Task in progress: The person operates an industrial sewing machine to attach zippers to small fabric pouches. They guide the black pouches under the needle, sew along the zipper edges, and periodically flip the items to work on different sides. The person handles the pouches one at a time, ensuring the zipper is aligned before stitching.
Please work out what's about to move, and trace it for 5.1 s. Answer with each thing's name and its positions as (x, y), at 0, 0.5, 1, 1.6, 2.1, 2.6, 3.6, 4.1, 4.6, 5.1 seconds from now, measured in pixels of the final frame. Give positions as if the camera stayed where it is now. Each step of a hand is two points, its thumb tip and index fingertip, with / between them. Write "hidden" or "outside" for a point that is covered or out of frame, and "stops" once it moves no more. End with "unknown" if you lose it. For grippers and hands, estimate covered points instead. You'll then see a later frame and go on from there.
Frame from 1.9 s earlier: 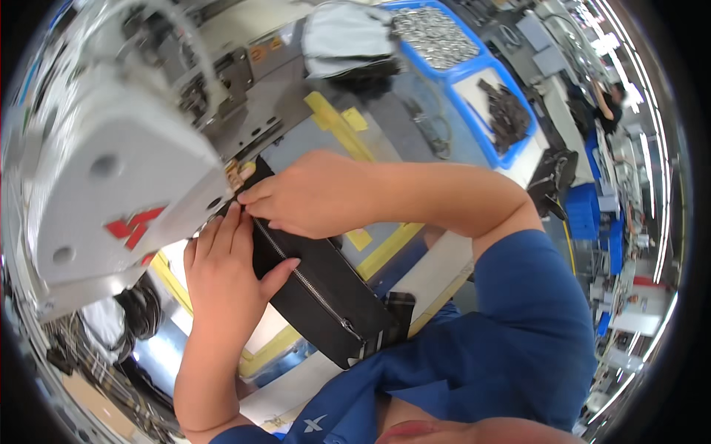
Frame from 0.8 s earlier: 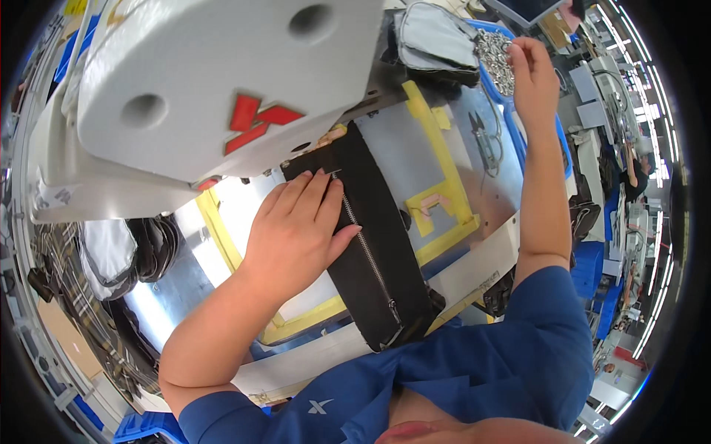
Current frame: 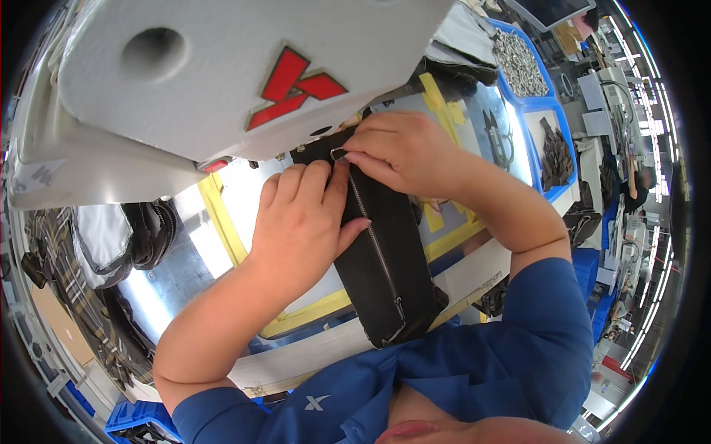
long black zippered fabric panel: (378, 246) (377, 245) (378, 245) (380, 243) (348, 250) (346, 247) (350, 256) (351, 260) (351, 254) (348, 252)
metal D-ring: (339, 153) (340, 152) (341, 150) hidden hidden hidden hidden (303, 150) hidden hidden
left hand: (355, 226)/(341, 165) (354, 227)/(342, 160) (353, 227)/(337, 163) (347, 225)/(333, 168) (320, 220)/(298, 160) (321, 224)/(301, 158) (330, 220)/(305, 154) (346, 256)/(295, 159) (332, 247)/(296, 150) (330, 244)/(298, 148)
right hand: (357, 159)/(355, 150) (342, 132)/(352, 128) (367, 161)/(348, 144) (360, 161)/(345, 143) (328, 155)/(318, 142) (335, 160)/(326, 150) (325, 195)/(320, 147) (321, 233)/(325, 147) (320, 224)/(318, 140) (325, 225)/(317, 142)

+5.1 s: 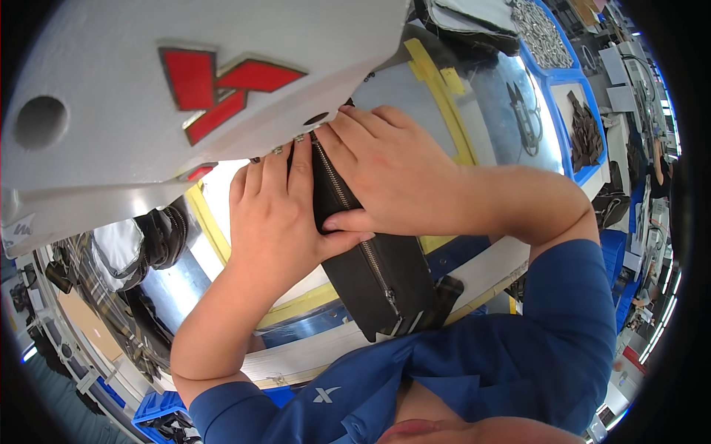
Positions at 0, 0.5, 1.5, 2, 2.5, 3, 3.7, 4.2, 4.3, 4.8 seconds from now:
long black zippered fabric panel: (364, 244) (366, 248) (363, 244) (397, 285) stops
small white-lined zip pouch: (119, 254) (119, 254) (98, 235) (350, 238) (356, 232) (348, 236) (350, 243) (343, 226) (338, 215) (328, 198)
left hand: (349, 234)/(306, 135) (348, 233)/(305, 137) (122, 255)/(114, 256) (352, 248)/(316, 222) (299, 195)/(294, 183) (307, 198)/(298, 182) (312, 200)/(305, 189) (291, 173)/(274, 176) (282, 166)/(266, 169) (265, 146)/(250, 127)
right hand: (342, 214)/(326, 127) (343, 213)/(326, 126) (328, 200)/(322, 123) (351, 189)/(322, 159) (350, 183)/(337, 163) (344, 186)/(339, 179) (338, 185)/(337, 179) (329, 155)/(331, 147) (323, 139)/(330, 132) (317, 122)/(335, 115)

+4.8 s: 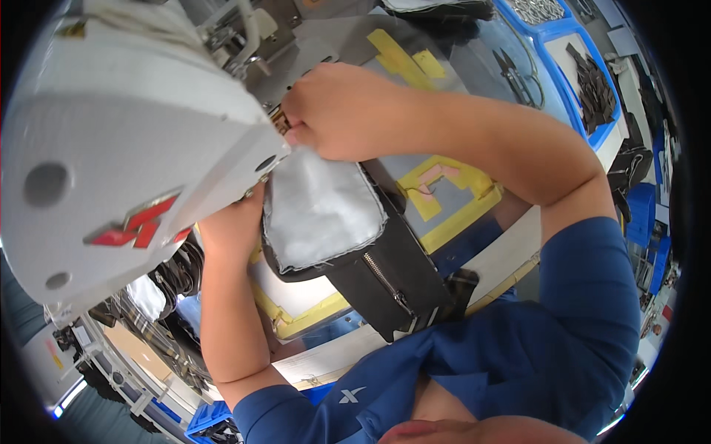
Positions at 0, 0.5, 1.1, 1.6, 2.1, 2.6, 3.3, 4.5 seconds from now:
small white-lined zip pouch: (323, 211) (314, 211) (332, 196) (336, 194) (340, 192) (337, 192) (338, 194) (330, 200)
left hand: (260, 169)/(242, 155) (251, 161)/(236, 149) (266, 162)/(253, 141) (271, 167)/(259, 149) (271, 166)/(256, 148) (267, 166)/(249, 151) (356, 253)/(327, 171) (332, 256)/(313, 184)
right hand: (299, 140)/(317, 127) (292, 135)/(305, 122) (308, 123)/(323, 108) (304, 116)/(320, 102) (311, 115)/(329, 102) (310, 120)/(330, 109) (309, 119)/(328, 104) (310, 123)/(325, 115)

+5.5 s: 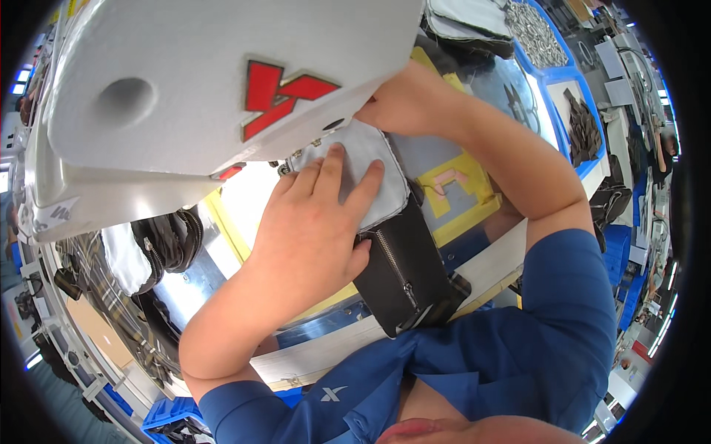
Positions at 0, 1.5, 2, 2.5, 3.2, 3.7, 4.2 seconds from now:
long black zippered fabric panel: (391, 253) (361, 314) (552, 267) (365, 275) (399, 297) stops
small white-lined zip pouch: (355, 180) (237, 342) (419, 409) (422, 376) (428, 382) (438, 380) (441, 376)
metal D-ring: hidden (283, 336) (343, 362) (443, 388) (419, 353) (427, 349) (427, 345)
left hand: (353, 242)/(367, 163) (128, 323)/(104, 319) (478, 383)/(486, 356) (282, 396)/(164, 114) (381, 249)/(367, 210) (382, 266)/(363, 237) (379, 257)/(361, 234)
right hand: (353, 106)/(359, 101) (440, 317)/(441, 297) (516, 348)/(475, 340) (448, 362)/(409, 337) (388, 238)/(353, 191) (430, 315)/(409, 249) (450, 269)/(461, 243)

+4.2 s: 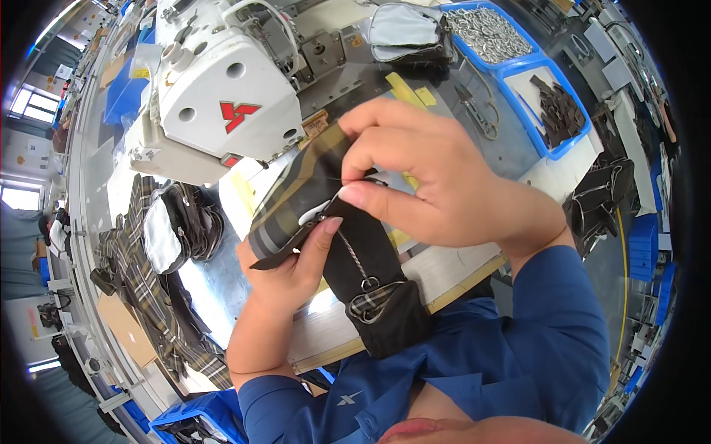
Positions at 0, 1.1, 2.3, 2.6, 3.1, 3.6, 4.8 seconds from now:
long black zippered fabric panel: (350, 244) (359, 212) (340, 215) (337, 214) (332, 213) (321, 239) (319, 242)
left hand: (332, 217)/(316, 199) (355, 252)/(344, 225) (339, 277)/(356, 268) (345, 279)/(358, 271) (335, 274)/(347, 273) (321, 288)/(338, 287) (334, 290)/(333, 292)
right hand: (356, 199)/(356, 178) (368, 248)/(337, 200) (359, 258)/(322, 207) (352, 253)/(323, 209) (342, 239)/(314, 169) (369, 229)/(345, 229) (362, 268)/(362, 254)

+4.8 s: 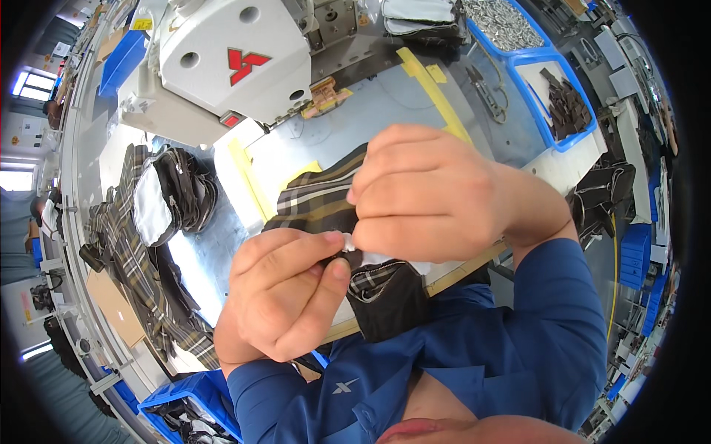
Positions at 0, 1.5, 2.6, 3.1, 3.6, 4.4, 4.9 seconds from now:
long black zippered fabric panel: (324, 209) (343, 225) (356, 233) (360, 242) (358, 237) (366, 206) (372, 198)
small white-lined zip pouch: (388, 301) (380, 320) (380, 301) (380, 300) (382, 300) (406, 313) (413, 308)
metal D-ring: hidden hidden (366, 263) (367, 262) (364, 266) (391, 277) (399, 273)
left hand: (337, 264)/(338, 265) (333, 269)/(333, 262) (358, 237)/(340, 204) (363, 236)/(352, 219) (370, 216)/(360, 201) (332, 124)/(330, 116) (347, 161)/(309, 134)
right hand: (371, 239)/(372, 223) (395, 283)/(382, 266) (362, 225)/(363, 203) (366, 231)/(368, 214) (372, 208)/(379, 193) (346, 129)/(341, 131) (351, 127)/(368, 122)

